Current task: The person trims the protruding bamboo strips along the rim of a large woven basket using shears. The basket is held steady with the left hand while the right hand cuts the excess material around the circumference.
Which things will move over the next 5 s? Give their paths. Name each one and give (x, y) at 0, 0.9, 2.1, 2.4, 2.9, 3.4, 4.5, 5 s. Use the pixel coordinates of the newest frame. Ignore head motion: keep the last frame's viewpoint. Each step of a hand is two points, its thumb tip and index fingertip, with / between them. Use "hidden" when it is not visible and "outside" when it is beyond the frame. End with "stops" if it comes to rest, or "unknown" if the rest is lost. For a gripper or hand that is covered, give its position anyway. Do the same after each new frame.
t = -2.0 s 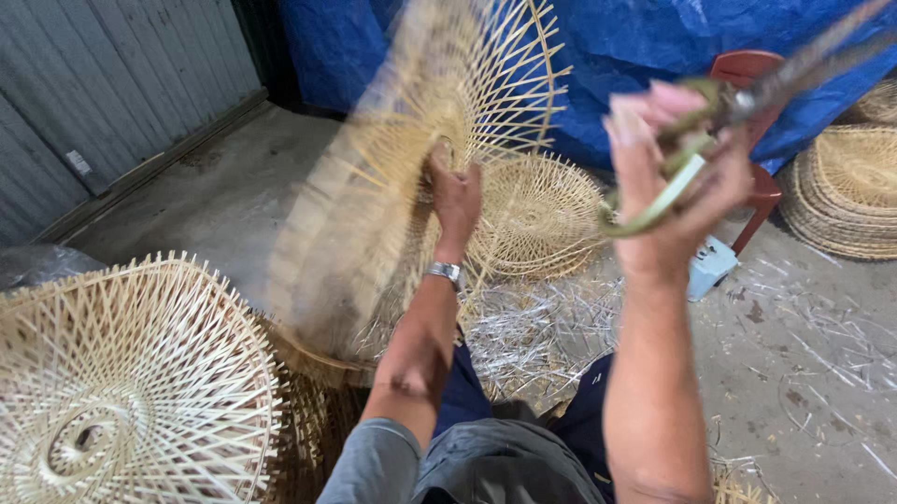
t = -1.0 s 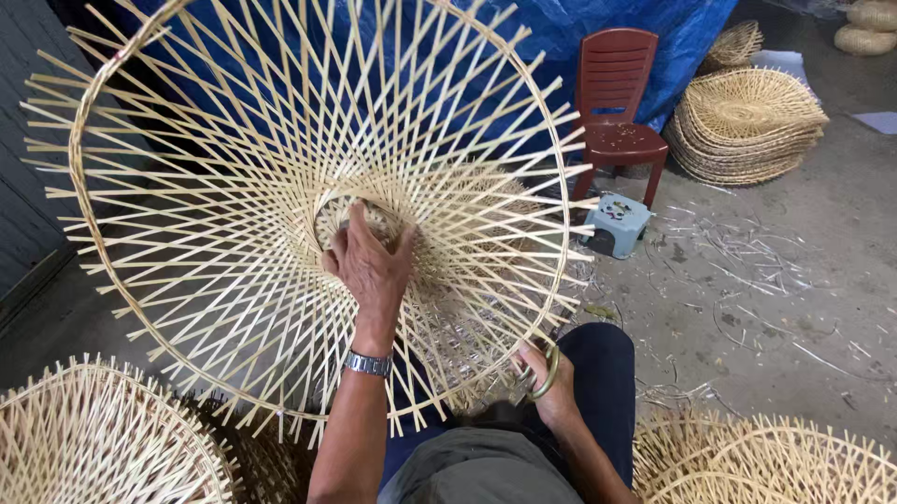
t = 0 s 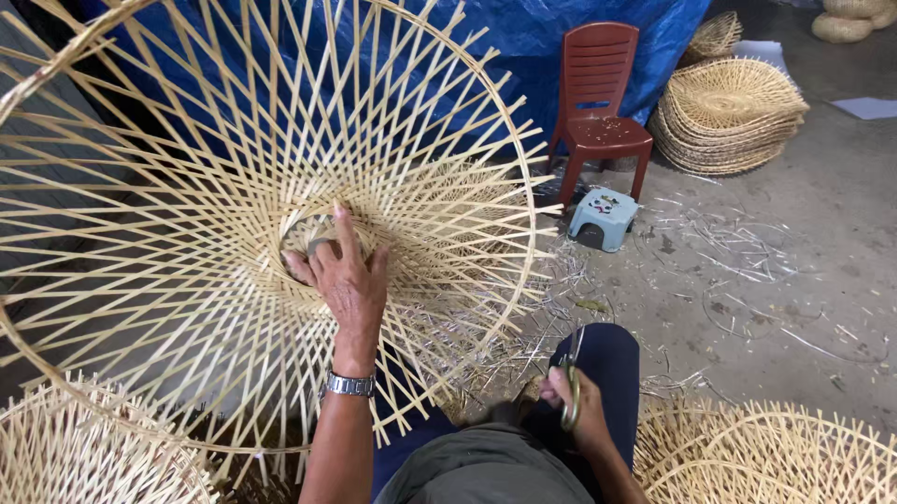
large woven bamboo basket: (308, 231) (278, 237) (283, 255) (285, 245) (265, 230) (255, 219) (268, 228) (273, 228)
brass-handled metal shears: (572, 378) (573, 380) (558, 365) (576, 349) (573, 297) (561, 282) (550, 282) (548, 271)
left hand: (389, 250)/(336, 209) (374, 245)/(310, 197) (384, 262)/(319, 223) (383, 251)/(315, 212) (373, 237)/(298, 194) (365, 232)/(291, 181) (376, 246)/(310, 193) (380, 248)/(317, 193)
right hand: (555, 372)/(549, 381) (559, 369)/(556, 372) (538, 359)/(545, 352) (557, 347)/(566, 338) (552, 299)/(566, 292) (544, 282)/(551, 279) (541, 273)/(530, 300) (535, 261)/(532, 294)

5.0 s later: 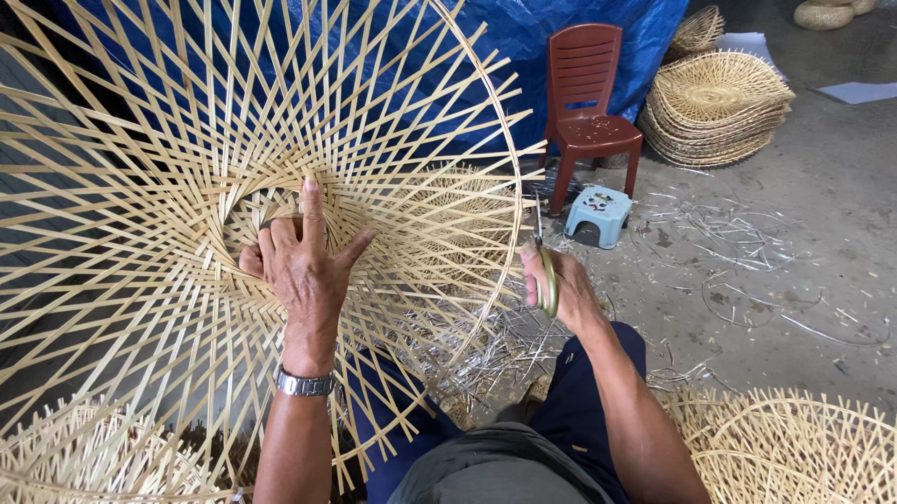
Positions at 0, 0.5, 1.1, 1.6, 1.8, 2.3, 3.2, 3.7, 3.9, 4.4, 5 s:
large woven bamboo basket: (266, 217) (267, 218) (265, 217) (267, 219) (269, 222) (270, 226) (284, 232) stops
brass-handled metal shears: (542, 258) (542, 256) (542, 257) (538, 266) (539, 268) (534, 276) (545, 276) (542, 274) (548, 275) (550, 266) (550, 265)
left hand: (375, 238)/(310, 181) (373, 240)/(308, 182) (372, 240)/(307, 182) (371, 244)/(312, 186) (374, 251)/(315, 190) (373, 251)/(319, 195) (381, 265)/(334, 203) (381, 266)/(333, 204) (379, 267)/(332, 206) (383, 272)/(339, 209) (380, 274)/(337, 211)
right hand: (529, 247)/(527, 282) (528, 246)/(526, 279) (529, 247)/(525, 279) (521, 264)/(529, 292) (524, 265)/(530, 293) (518, 273)/(524, 299) (527, 271)/(538, 296) (525, 269)/(535, 299) (528, 275)/(539, 302) (535, 264)/(544, 286) (535, 263)/(544, 289)

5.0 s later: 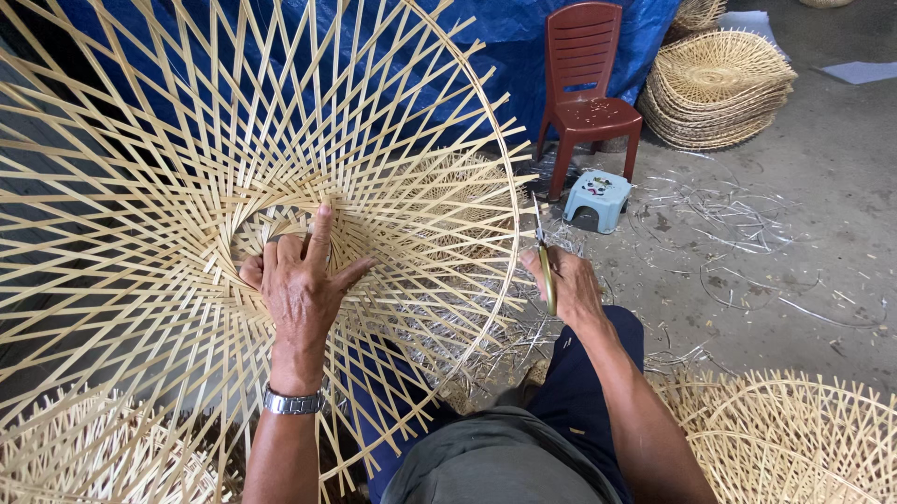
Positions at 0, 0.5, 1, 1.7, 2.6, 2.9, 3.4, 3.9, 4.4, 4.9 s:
large woven bamboo basket: (273, 235) (269, 241) (271, 243) (276, 248) (280, 255) (279, 256) (278, 259) (279, 261) stops
brass-handled metal shears: (544, 255) (550, 258) (548, 253) (550, 250) (550, 255) (549, 253) (546, 253) (548, 290) (570, 281) (560, 259)
left hand: (372, 268)/(326, 206) (369, 273)/(322, 212) (371, 273)/(325, 214) (374, 280)/(329, 222) (373, 292)/(332, 232) (374, 292)/(332, 234) (372, 294)/(328, 239) (375, 298)/(326, 240) (390, 285)/(322, 243) (388, 282)/(318, 242)
right hand: (529, 254)/(539, 279) (537, 260)/(548, 281) (531, 253)/(543, 277) (530, 248)/(540, 271) (534, 254)/(546, 275) (529, 251)/(547, 278) (529, 257)/(543, 283) (523, 289)/(524, 291) (557, 280)/(563, 301) (543, 261)/(553, 280)

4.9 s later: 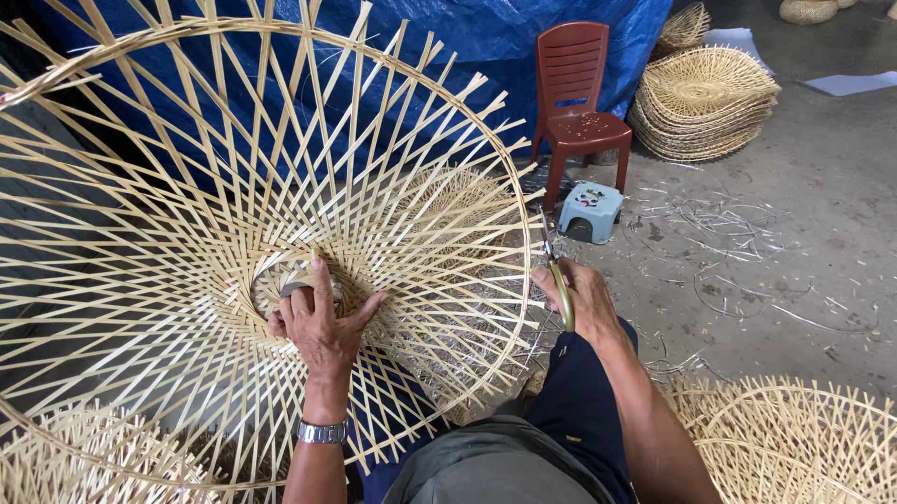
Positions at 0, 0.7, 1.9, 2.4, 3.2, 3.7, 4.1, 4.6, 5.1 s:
large woven bamboo basket: (286, 277) (282, 273) (281, 259) (283, 260) (280, 256) (291, 245) (263, 221) (275, 226) (277, 228)
brass-handled metal shears: (555, 269) (563, 274) (560, 269) (561, 261) (560, 273) (547, 305) (558, 288) (548, 260) (547, 255)
left hand: (387, 296)/(318, 259) (383, 297)/(314, 256) (380, 298)/(319, 243) (379, 307)/(328, 247) (369, 305)/(316, 241) (372, 262)/(311, 222) (358, 233)/(295, 184) (369, 243)/(305, 188) (370, 248)/(312, 194)
right hand: (538, 272)/(549, 290) (548, 276)/(552, 293) (546, 271)/(549, 290) (546, 266)/(559, 281) (543, 276)/(545, 290) (524, 305)/(518, 313) (544, 286)/(546, 304) (531, 256)/(541, 272) (532, 257)/(537, 271)

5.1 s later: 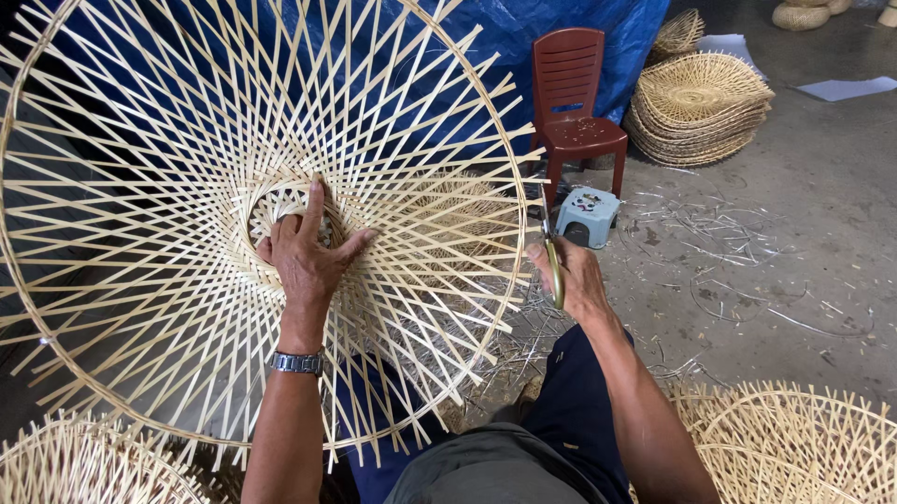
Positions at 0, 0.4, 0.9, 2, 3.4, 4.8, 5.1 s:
large woven bamboo basket: (283, 217) (280, 219) (286, 229) (288, 238) (294, 243) stops
brass-handled metal shears: (549, 248) (560, 259) (552, 257) (548, 258) (548, 256) (543, 272) (556, 287)
left hand: (374, 239)/(318, 184) (372, 245)/(316, 191) (373, 253)/(323, 197) (375, 267)/(331, 208) (378, 274)/(338, 215) (376, 280)/(346, 220) (374, 282)/(346, 222)
right hand: (535, 249)/(539, 265) (545, 262)/(548, 277) (535, 260)/(547, 273) (537, 261)/(550, 280) (534, 259)/(547, 279) (526, 272)/(541, 294) (538, 282)/(546, 300)

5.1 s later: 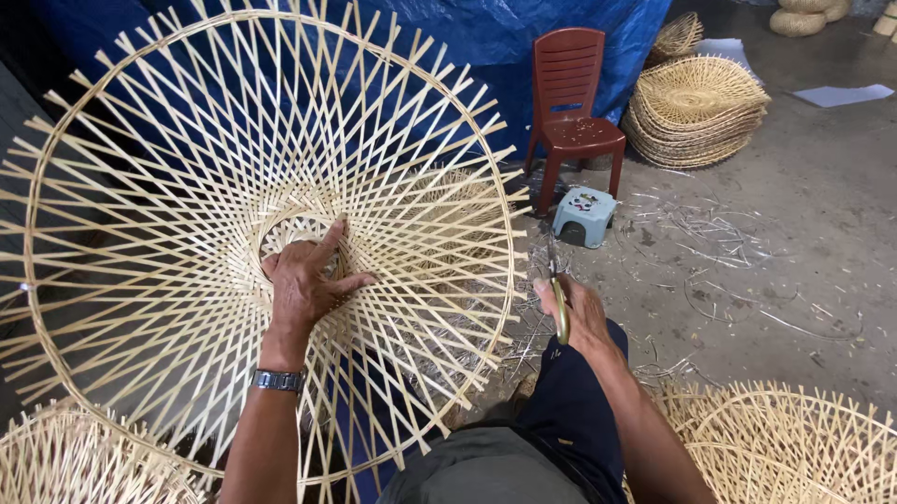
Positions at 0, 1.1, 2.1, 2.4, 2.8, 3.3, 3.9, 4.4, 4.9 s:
large woven bamboo basket: (292, 249) (300, 253) (296, 253) (299, 238) (290, 244) (293, 245) (313, 234) (329, 232) (327, 230)
brass-handled metal shears: (556, 288) (547, 269) (547, 279) (529, 300) (542, 300) (535, 273) (551, 285) (567, 284) (570, 279)
left hand: (375, 283)/(347, 222) (377, 287)/(351, 225) (375, 293)/(354, 231) (388, 269)/(331, 213) (386, 260)/(330, 214) (388, 262)/(335, 215) (403, 259)/(359, 211) (418, 255)/(375, 205) (416, 259)/(375, 208)
right hand: (539, 283)/(546, 301) (531, 270)/(545, 294) (524, 279)/(528, 292) (505, 303)/(506, 317) (529, 300)/(536, 317) (520, 273)/(530, 291) (535, 283)/(543, 307) (552, 283)/(557, 308) (555, 274)/(561, 291)

